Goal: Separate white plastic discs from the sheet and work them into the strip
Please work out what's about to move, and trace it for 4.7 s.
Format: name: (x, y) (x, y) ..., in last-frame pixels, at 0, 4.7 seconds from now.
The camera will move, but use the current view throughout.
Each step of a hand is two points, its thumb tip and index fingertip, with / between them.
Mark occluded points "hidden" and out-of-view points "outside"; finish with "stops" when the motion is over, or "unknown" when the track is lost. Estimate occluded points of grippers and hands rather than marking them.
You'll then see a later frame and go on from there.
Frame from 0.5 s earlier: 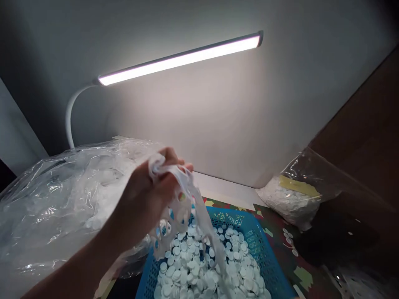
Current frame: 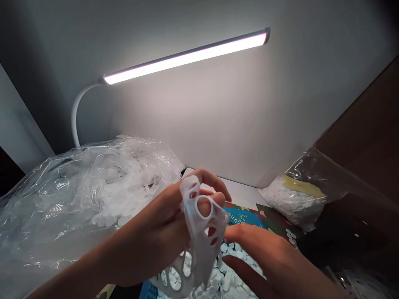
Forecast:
white perforated plastic sheet: (199, 228) (216, 239)
left hand: (221, 193)/(226, 205) (234, 242)/(209, 247)
right hand: (229, 263)/(218, 244) (242, 251)/(255, 275)

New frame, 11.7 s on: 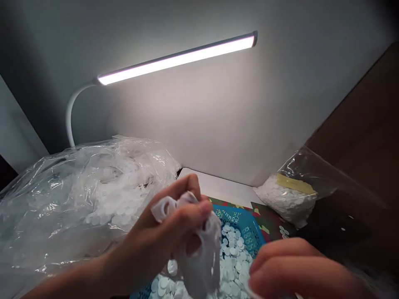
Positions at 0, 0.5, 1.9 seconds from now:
white perforated plastic sheet: (196, 241) (205, 243) (203, 237)
left hand: (211, 200)/(190, 213) (228, 216)/(212, 230) (226, 218)/(209, 229)

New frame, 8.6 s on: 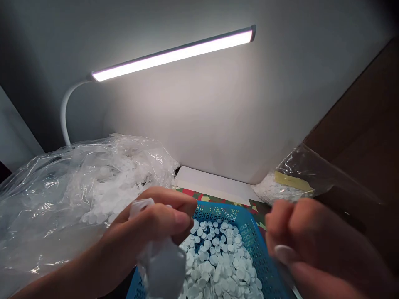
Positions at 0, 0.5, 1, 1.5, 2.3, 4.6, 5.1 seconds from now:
white perforated plastic sheet: (159, 253) (196, 254) (206, 243) (198, 229) (198, 229) (208, 238) (204, 238)
left hand: (185, 216)/(152, 233) (230, 227)/(194, 244) (229, 227)/(203, 228) (231, 249)/(210, 244) (239, 231)/(214, 234) (243, 246)/(234, 243) (236, 243)/(220, 245)
right hand: (273, 242)/(312, 268) (222, 246)/(223, 257) (252, 223)/(211, 230) (248, 227)/(240, 227) (236, 228)/(247, 246) unknown

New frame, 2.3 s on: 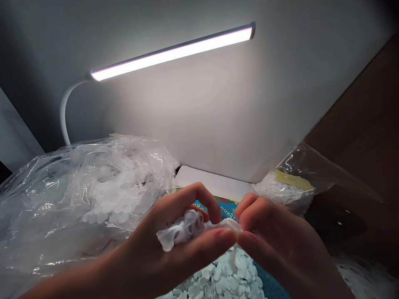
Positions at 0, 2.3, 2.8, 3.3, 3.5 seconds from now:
white perforated plastic sheet: (198, 228) (208, 237) (205, 237) (195, 233) (196, 231)
left hand: (239, 230)/(215, 234) (244, 246)/(234, 242) (236, 243)/(220, 245) (235, 237)/(209, 248) (231, 229)/(212, 234)

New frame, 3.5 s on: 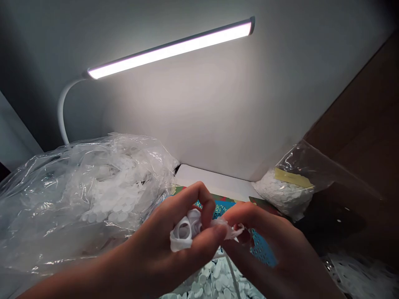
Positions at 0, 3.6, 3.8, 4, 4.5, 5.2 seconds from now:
white perforated plastic sheet: (193, 228) (200, 254) (200, 255) (197, 252) (198, 241) (196, 243)
left hand: (228, 227)/(210, 231) (215, 231)/(212, 232) (217, 223)/(212, 232) (223, 219)/(215, 236) (221, 208)/(221, 222) (223, 206)/(213, 216)

